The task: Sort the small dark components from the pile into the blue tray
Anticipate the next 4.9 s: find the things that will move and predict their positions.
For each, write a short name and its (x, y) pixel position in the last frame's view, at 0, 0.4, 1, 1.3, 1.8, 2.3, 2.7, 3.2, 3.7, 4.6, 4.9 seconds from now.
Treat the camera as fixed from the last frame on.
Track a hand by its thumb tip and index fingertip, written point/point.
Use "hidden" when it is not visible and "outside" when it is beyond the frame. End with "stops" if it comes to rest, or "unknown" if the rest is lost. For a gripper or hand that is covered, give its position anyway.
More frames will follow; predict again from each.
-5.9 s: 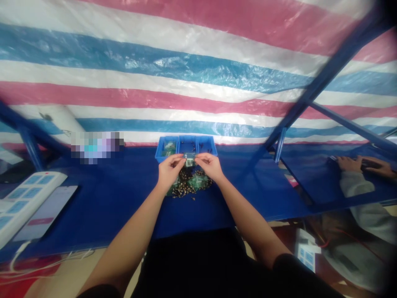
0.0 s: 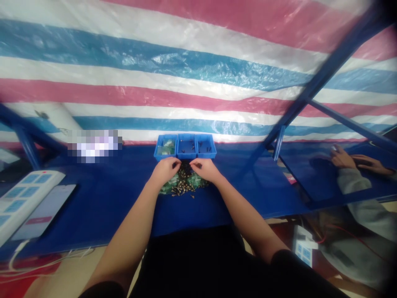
left hand: (180, 165)/(182, 165) (173, 156)/(168, 150) (181, 166)/(187, 164) (183, 167)/(187, 167) (184, 162)/(188, 160) (186, 162)/(187, 158) (186, 161)/(185, 157) (187, 162)/(187, 160) (187, 162)/(187, 164) (188, 163)/(188, 163) (188, 163)/(189, 161)

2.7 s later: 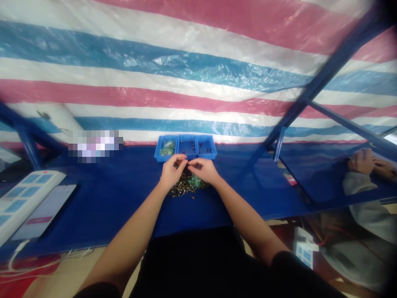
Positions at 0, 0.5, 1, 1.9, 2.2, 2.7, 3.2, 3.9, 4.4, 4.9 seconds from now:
left hand: (186, 162)/(186, 158) (188, 163)/(188, 160) (188, 163)/(187, 164) (189, 164)/(189, 163) (188, 164)/(189, 161) (189, 164)/(189, 163) stops

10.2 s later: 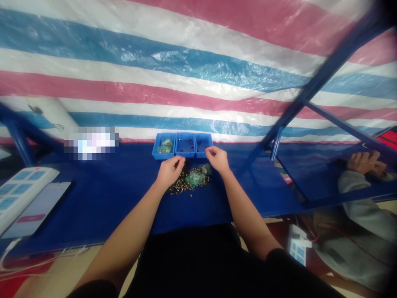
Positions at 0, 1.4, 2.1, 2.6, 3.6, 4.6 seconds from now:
small clear bag with green circuit board: (204, 170) (189, 157) stops
left hand: (184, 160)/(185, 162) (186, 159)/(183, 158) (184, 158)/(182, 156) (184, 159)/(182, 157) (184, 158)/(179, 151) (185, 159)/(181, 155)
right hand: (208, 151)/(206, 151) (195, 157)/(196, 156) (195, 155)/(195, 155) (196, 155)/(194, 157) (194, 158)/(196, 152) (195, 158)/(198, 156)

